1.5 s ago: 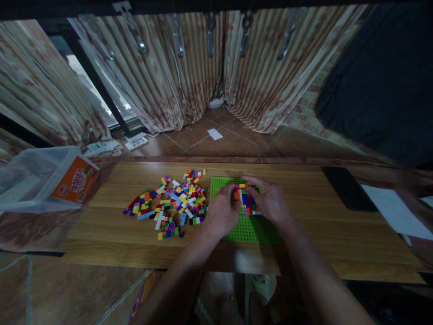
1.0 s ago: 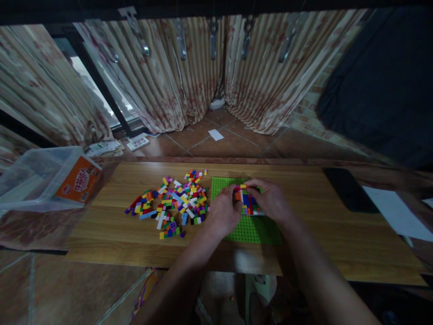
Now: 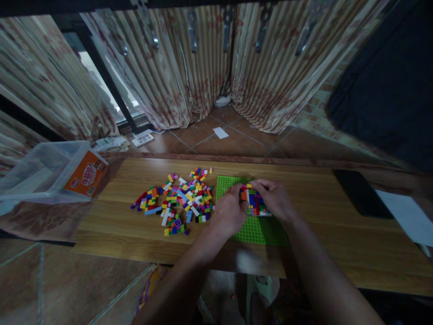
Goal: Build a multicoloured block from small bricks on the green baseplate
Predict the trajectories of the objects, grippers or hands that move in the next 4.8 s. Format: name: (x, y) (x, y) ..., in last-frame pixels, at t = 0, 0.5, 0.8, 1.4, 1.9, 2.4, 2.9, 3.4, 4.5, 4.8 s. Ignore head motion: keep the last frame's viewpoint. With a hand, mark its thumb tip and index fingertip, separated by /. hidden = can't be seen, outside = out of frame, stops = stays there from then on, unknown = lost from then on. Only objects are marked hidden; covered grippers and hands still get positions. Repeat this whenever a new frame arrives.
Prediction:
left hand: (244, 202)/(243, 186) (244, 202)/(244, 187) (243, 203)/(243, 186) (175, 185)/(177, 189) (181, 187)/(183, 185) (240, 196)/(246, 189) (245, 193)/(247, 179) (242, 197)/(241, 184) (242, 199)/(246, 187) (243, 198)/(245, 187)
right hand: (252, 182)/(247, 188) (252, 183)/(247, 188) (253, 183)/(248, 188) (261, 180)/(257, 184) (260, 180)/(257, 183) (254, 187)/(252, 184) (263, 189)/(259, 186) (262, 185)/(255, 185) (259, 187)/(253, 186) (262, 185)/(258, 177)

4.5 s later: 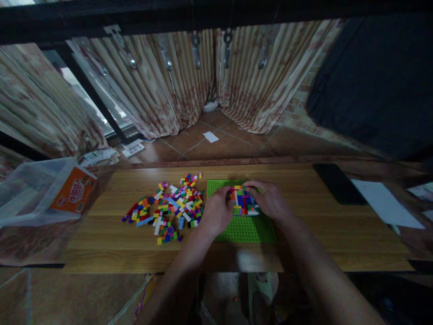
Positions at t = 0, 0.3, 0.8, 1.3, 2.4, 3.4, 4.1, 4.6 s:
left hand: (232, 200)/(234, 189) (232, 200)/(234, 188) (233, 202)/(232, 188) (234, 205)/(234, 191) (155, 205)/(160, 197) (197, 194)/(196, 189) (230, 199)/(230, 194) (225, 214)/(225, 216)
right hand: (247, 187)/(241, 187) (249, 185)/(245, 177) (240, 181)/(239, 189) (240, 185)/(240, 190) (247, 181)/(246, 184) (249, 175)/(246, 178) (230, 197)/(226, 196) (220, 216)/(220, 221)

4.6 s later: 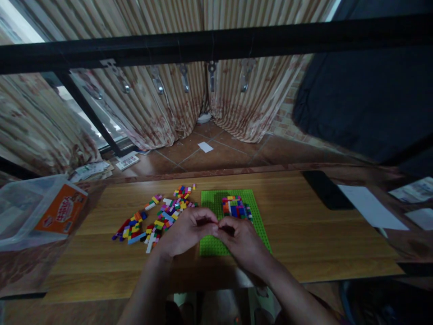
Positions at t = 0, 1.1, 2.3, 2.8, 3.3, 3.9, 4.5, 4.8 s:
small white brick: hidden (248, 193) (240, 197) (242, 198) hidden hidden hidden hidden
left hand: (218, 227)/(218, 229) (219, 211)/(222, 209) (221, 212)/(225, 212) (219, 213)/(224, 211) (218, 211)/(222, 208) (221, 209)/(221, 202) (219, 209)/(217, 201) (218, 207)/(216, 201)
right hand: (213, 230)/(214, 235) (247, 196)/(245, 195) (242, 200)/(238, 202) (243, 190)/(237, 196) (235, 196)/(234, 201) (225, 208)/(218, 202) stops

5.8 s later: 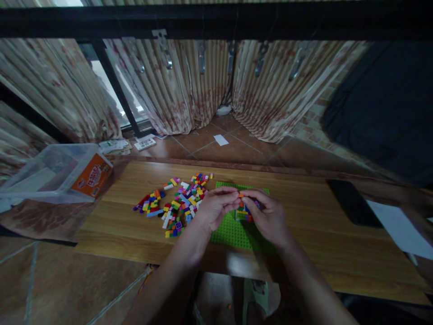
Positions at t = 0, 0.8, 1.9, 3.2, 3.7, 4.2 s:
small orange brick: (241, 195) (280, 188) (262, 199) stops
left hand: (240, 194)/(236, 191) (240, 192)/(237, 193) (237, 197)/(239, 198) (237, 201)/(239, 202) (238, 206)/(242, 205) (238, 206)/(241, 206)
right hand: (243, 199)/(238, 195) (282, 191)/(276, 189) (262, 199)/(263, 200) (264, 196)/(260, 196) stops

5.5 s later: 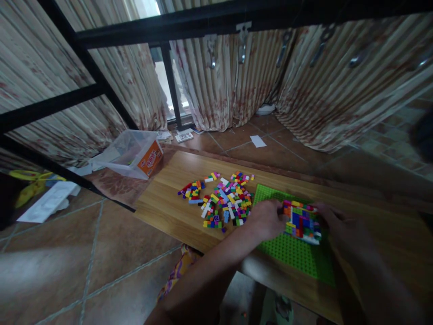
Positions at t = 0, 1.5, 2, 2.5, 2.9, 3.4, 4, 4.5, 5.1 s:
wide orange brick: (199, 184) (262, 191) (298, 208) (295, 207) (297, 208) (294, 207) (290, 208) (287, 210) (287, 210)
left hand: (286, 217)/(286, 215) (263, 197)/(265, 187) (297, 214)/(303, 208) (294, 213)/(300, 206) (292, 213)/(297, 201) (282, 209)/(289, 195) (283, 210)/(289, 196) (252, 192)/(258, 190) (217, 196)/(226, 193)
right hand: (316, 206)/(311, 211) (347, 196)/(339, 198) (348, 200)/(340, 201) (344, 203)/(333, 201) (319, 212)/(311, 207) (300, 213)/(295, 211) (303, 212)/(295, 212) (300, 212)/(296, 212) (302, 213)/(301, 213)

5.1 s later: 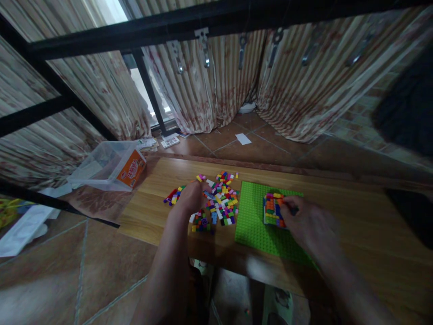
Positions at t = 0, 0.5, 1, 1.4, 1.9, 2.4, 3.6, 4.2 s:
long light blue brick: hidden (236, 187) (275, 201) (275, 200) (276, 201) stops
left hand: (204, 199)/(212, 195) (232, 192)/(232, 198) (273, 208)/(274, 201) (276, 205)/(274, 197) (278, 205)/(279, 208) (263, 207)/(267, 198) (268, 207)/(270, 200) (267, 208)/(270, 200)
right hand: (284, 205)/(283, 204) (282, 203)/(283, 202) (291, 202)/(290, 200) (288, 203)/(279, 206) (286, 202)/(278, 208) (281, 208)/(279, 208) (279, 212)/(277, 211) (281, 211)/(278, 214)

